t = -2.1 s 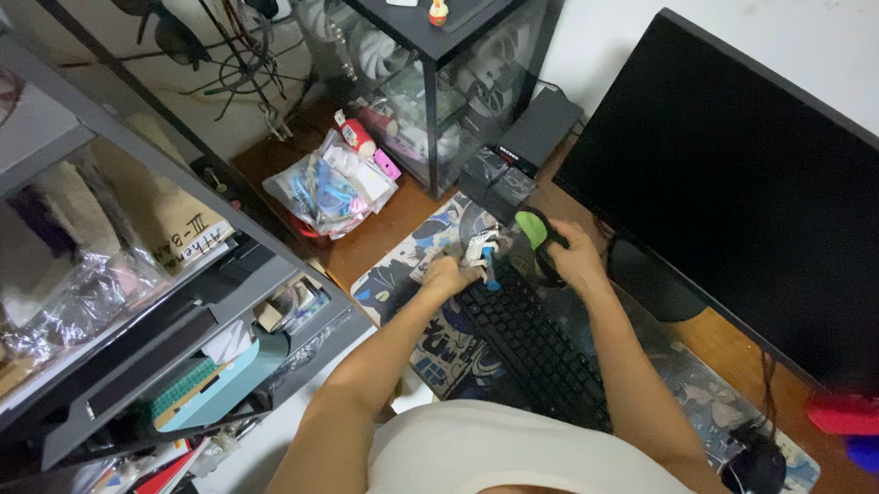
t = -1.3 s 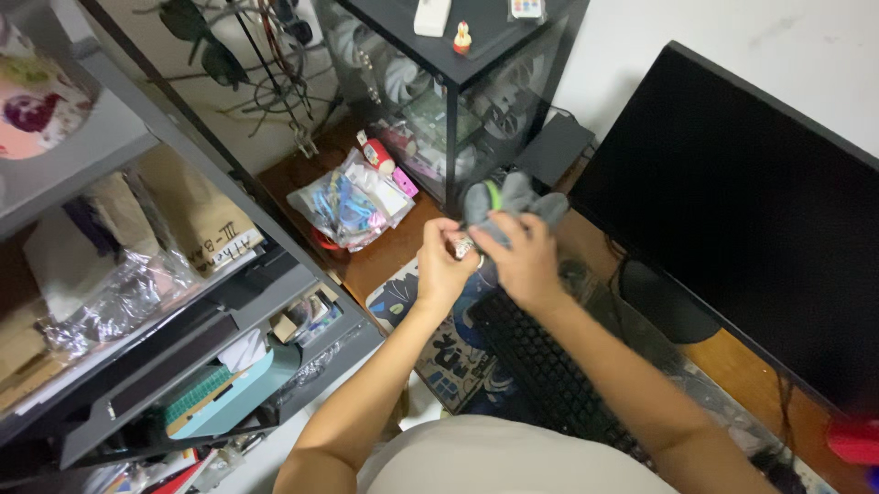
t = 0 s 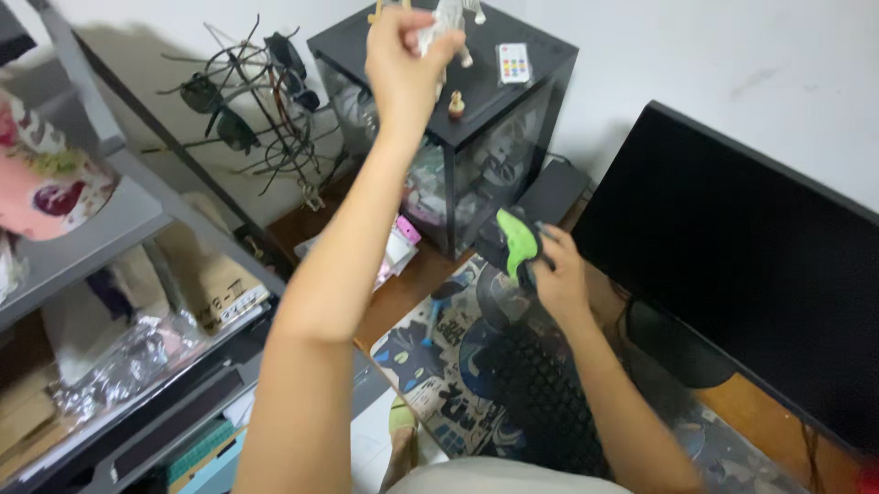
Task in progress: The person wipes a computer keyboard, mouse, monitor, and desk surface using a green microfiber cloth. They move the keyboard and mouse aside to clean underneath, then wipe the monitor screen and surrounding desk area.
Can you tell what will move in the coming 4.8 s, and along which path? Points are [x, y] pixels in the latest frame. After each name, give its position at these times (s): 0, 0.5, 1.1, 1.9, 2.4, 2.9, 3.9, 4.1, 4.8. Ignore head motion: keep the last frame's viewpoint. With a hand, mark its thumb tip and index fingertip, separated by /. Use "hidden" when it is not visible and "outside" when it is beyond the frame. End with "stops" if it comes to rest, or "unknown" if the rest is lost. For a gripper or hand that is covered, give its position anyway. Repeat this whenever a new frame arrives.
green and gray microfiber cloth: [522, 247] [530, 256] [530, 266] [549, 271] [530, 304] [510, 296] [504, 290] [506, 288] [527, 293]
white tiger figurine: [448, 22] [477, 15] [471, 40] stops
small blue sand timer: [416, 324] [416, 324] [416, 324] [416, 324] [440, 306] [387, 41] [395, 38] [403, 46] [392, 65]
slim white remote control: [428, 94] [428, 94] [436, 65] [423, 79] stops
left hand: [455, 36]/[426, 21] [489, 49]/[464, 28] [441, 88]/[419, 60] [401, 124]/[388, 120] [433, 317]/[426, 307] [370, 63]/[377, 31] [400, 40]/outside [405, 35]/outside [379, 69]/[352, 44]
right hand: [532, 259]/[531, 234] [541, 271]/[541, 243] [539, 280]/[539, 253] [560, 281]/[566, 257] [546, 317]/[545, 294] [528, 306]/[526, 284] [518, 295]/[516, 275] [519, 294]/[517, 274] [542, 303]/[544, 280]

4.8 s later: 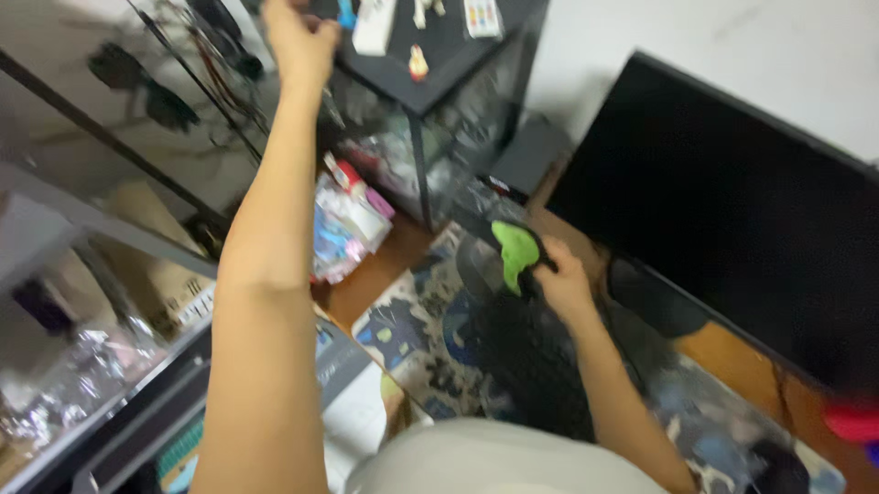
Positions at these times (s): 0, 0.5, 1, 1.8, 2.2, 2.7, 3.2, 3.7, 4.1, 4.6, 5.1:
green and gray microfiber cloth: [518, 255] [582, 289] [513, 309] [411, 276] [378, 315] [404, 320] [405, 346] [442, 398] [530, 489] outside [588, 375]
left hand: [332, 18]/outside [466, 332]/[451, 304] [495, 367]/[461, 312] [392, 351]/[369, 331] [391, 341]/[382, 336] [449, 352]/[452, 342] [407, 446]/[407, 430] [440, 410]/[438, 395] [467, 411]/[467, 400] [509, 438]/[498, 414] [607, 453]/[574, 422]
right hand: [534, 264]/[534, 241] [597, 293]/[599, 272] [509, 336]/[488, 320] [429, 298]/[409, 287] [397, 323]/[379, 310] [414, 321]/[393, 323] [409, 380]/[398, 367] [459, 452]/[458, 442] [546, 490]/[523, 476] outside [588, 400]/[567, 387]

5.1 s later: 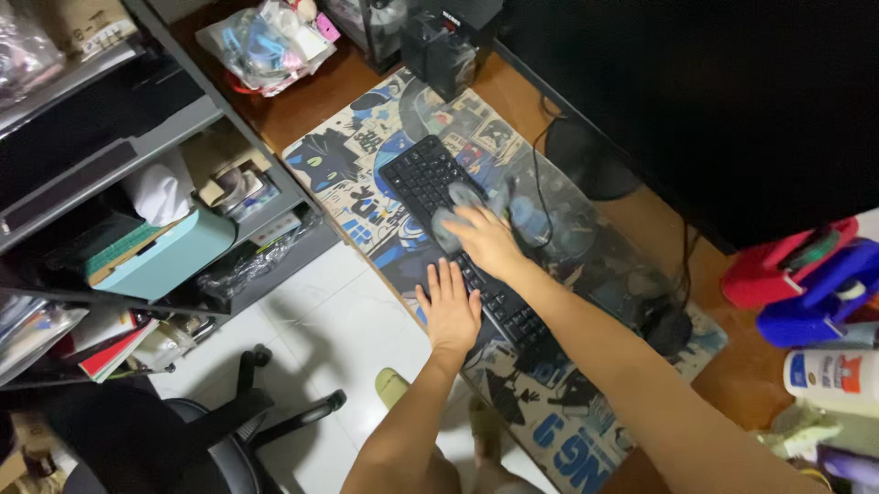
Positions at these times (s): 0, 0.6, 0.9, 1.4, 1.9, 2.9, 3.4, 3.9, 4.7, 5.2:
green and gray microfiber cloth: [467, 217] [564, 298] [499, 218] [627, 198] [624, 232] [560, 460] [615, 479] [708, 405] [717, 317] [730, 335]
black wired mouse: [665, 332] [665, 332] [665, 332] [665, 332] [665, 332] [665, 332] [665, 332] [646, 329] [632, 332] [634, 323]
left hand: [476, 295]/[453, 267] [477, 289]/[454, 262] [479, 289]/[457, 262] [484, 287]/[462, 260] [478, 286]/[456, 258] [522, 373]/[490, 314] [542, 382]/[527, 345] [682, 381]/[659, 334] [673, 375]/[651, 331] [673, 368]/[649, 328]
right hand: [464, 241]/[445, 224] [554, 328]/[545, 306] [490, 238]/[481, 217] [615, 210]/[620, 194] [610, 244]/[611, 239] outside/[553, 485] outside [725, 432]/[719, 390] [698, 355]/[682, 328] [707, 362]/[709, 329]

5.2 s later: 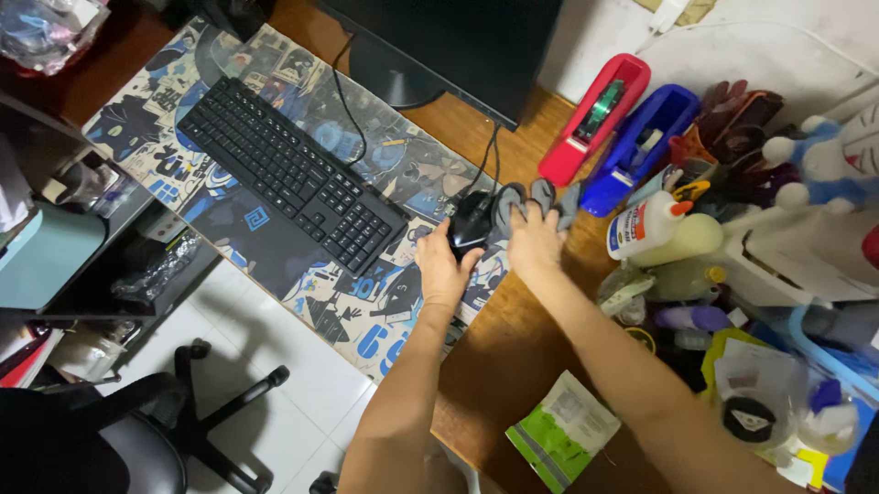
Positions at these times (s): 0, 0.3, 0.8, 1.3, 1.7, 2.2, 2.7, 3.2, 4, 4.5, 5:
green and gray microfiber cloth: [533, 209] [482, 302] [507, 164] [539, 135] [459, 133] [572, 83] [552, 95] [541, 225] [502, 315] [445, 368] [486, 298]
black wired mouse: [470, 224] [463, 220] [448, 221] [452, 210] [423, 166] [417, 173] [442, 193] [452, 184] [449, 197] stops
cartoon-print desk mat: [309, 185] [309, 185] [309, 185] [309, 185] [309, 185] [309, 185] [309, 185] [309, 185] [324, 198] [319, 207] [306, 221]
left hand: [480, 252]/[446, 219] [469, 247]/[430, 211] [456, 251]/[421, 204] [465, 226]/[448, 181] [427, 168]/[405, 142] [431, 171]/[410, 145] [459, 208]/[443, 169] [472, 207]/[454, 165] [450, 358]/[452, 350] [377, 300]/[394, 289] [348, 308]/[362, 299]
right hand: [518, 239]/[515, 208] [485, 332]/[468, 315] [486, 190]/[489, 156] [494, 103]/[515, 89] [465, 163]/[451, 138] [488, 80]/[502, 57] [495, 105]/[516, 84] [525, 261]/[526, 228] [511, 339]/[498, 316] [448, 403]/[435, 378] [452, 316]/[458, 292]

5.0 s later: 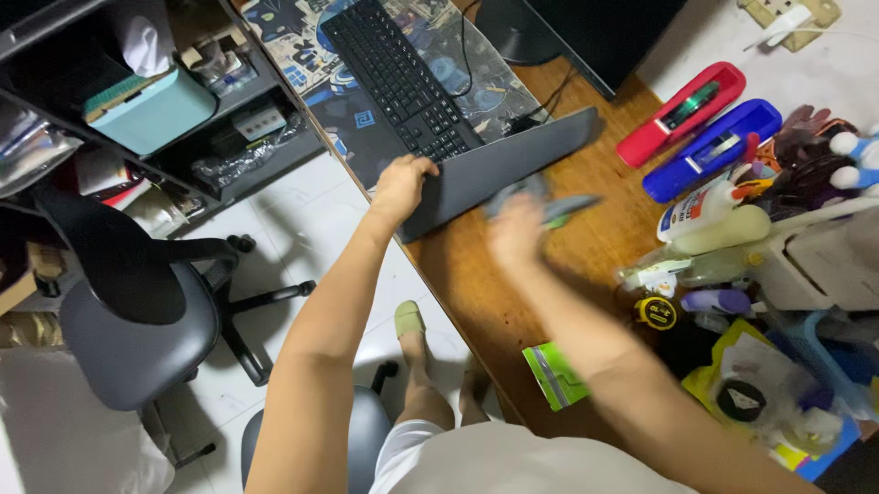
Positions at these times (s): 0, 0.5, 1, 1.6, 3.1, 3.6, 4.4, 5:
green and gray microfiber cloth: [533, 204] [514, 234] [413, 182] [322, 136] [399, 70] [445, 57] [418, 65] [429, 57]
cartoon-print desk mat: [412, 96] [395, 96] [393, 101] [364, 75] stops
left hand: [422, 177]/[435, 173] [507, 204]/[506, 205] [355, 164]/[343, 170] [400, 127]/[375, 111] [403, 146]/[379, 108] [404, 143]/[383, 109] [400, 143]/[367, 107] [401, 144]/[371, 112]
right hand: [499, 214]/[512, 193] [472, 242]/[479, 223] [413, 234]/[407, 214] [322, 154]/[313, 128] [403, 103]/[394, 91] [440, 91]/[421, 82] [387, 102]/[384, 99] [411, 106]/[402, 103]

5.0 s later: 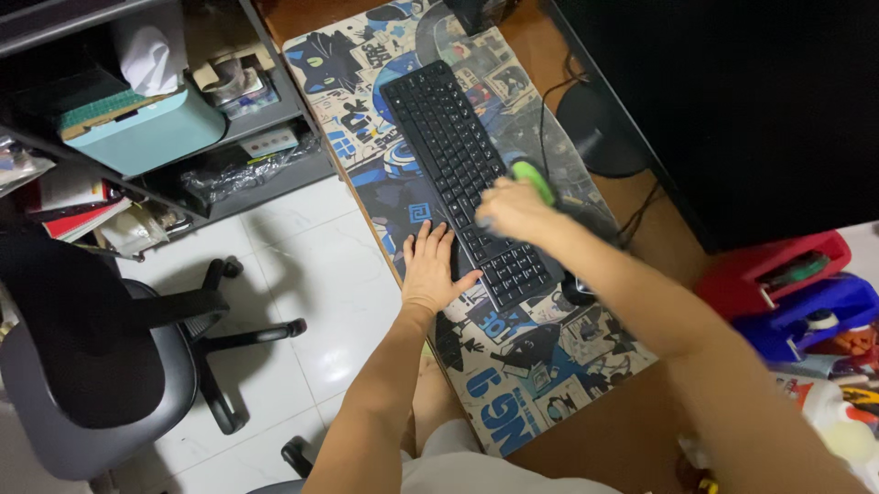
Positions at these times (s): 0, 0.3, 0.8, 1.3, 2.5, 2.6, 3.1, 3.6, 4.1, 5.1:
green and gray microfiber cloth: [527, 182] [513, 188] [529, 185] [535, 211] [524, 213] [519, 218] [517, 221] [534, 218] [545, 219] [546, 244]
right hand: [495, 230]/[485, 223] [482, 234]/[473, 226] [487, 226]/[481, 218] [519, 205]/[517, 187] [482, 255]/[484, 250] [479, 261]/[481, 256] [487, 266]/[485, 264] [491, 261]/[485, 255] [503, 265]/[496, 262] [498, 273]/[490, 269]

